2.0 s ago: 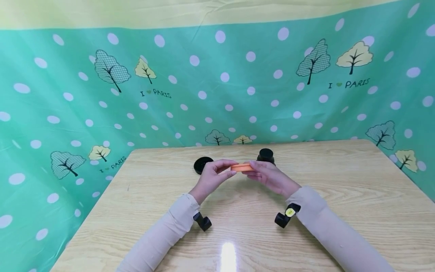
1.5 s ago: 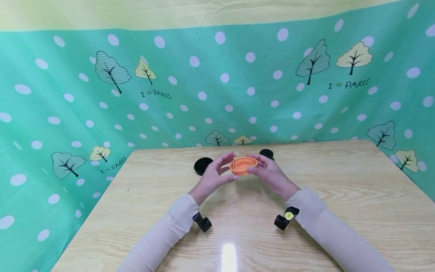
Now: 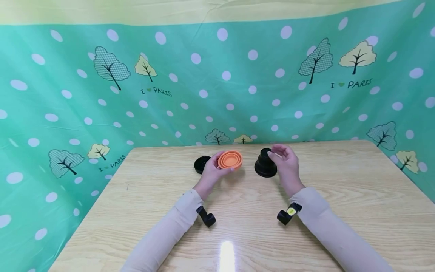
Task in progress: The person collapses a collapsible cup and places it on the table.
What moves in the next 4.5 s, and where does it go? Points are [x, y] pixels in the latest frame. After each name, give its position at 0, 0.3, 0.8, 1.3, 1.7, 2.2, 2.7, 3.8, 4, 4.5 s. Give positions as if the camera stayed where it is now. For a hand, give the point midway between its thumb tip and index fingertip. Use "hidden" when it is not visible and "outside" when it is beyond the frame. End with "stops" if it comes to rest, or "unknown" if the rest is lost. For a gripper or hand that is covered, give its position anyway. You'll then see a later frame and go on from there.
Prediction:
black collapsible cup: [266, 163] [266, 163] [263, 161] [264, 162] [264, 162] [265, 163] [255, 162] [249, 175] [247, 176] [245, 180]
left hand: [227, 161] [225, 162] [228, 161] [228, 162] [227, 163] [226, 161] [232, 155] [237, 168] stops
right hand: [269, 149] [272, 150] [268, 161] [267, 164] [267, 164] [268, 163] [258, 162] [247, 171] [246, 171] [253, 167]

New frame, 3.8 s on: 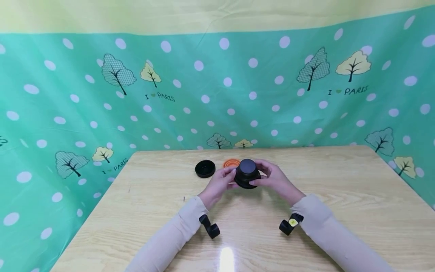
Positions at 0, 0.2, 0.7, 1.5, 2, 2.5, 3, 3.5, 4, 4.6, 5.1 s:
black collapsible cup: [247, 174] [246, 174] [245, 177] [245, 178] [246, 181] [246, 181] [247, 173] [247, 169] [246, 170] [245, 181] [245, 184]
right hand: [247, 173] [246, 174] [252, 170] [248, 171] [247, 174] [249, 175] [252, 167] [252, 165] [251, 166] [247, 172] [245, 176]

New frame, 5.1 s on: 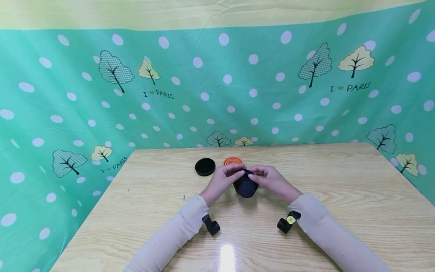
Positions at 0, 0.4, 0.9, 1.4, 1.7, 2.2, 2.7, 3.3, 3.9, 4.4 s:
black collapsible cup: [246, 183] [248, 171] [247, 172] [246, 173] [248, 182] [247, 184] [247, 176] [248, 175] [247, 176] [247, 184]
right hand: [246, 175] [252, 166] [252, 167] [251, 168] [248, 173] [248, 176] [251, 170] [252, 169] [251, 170] [248, 175]

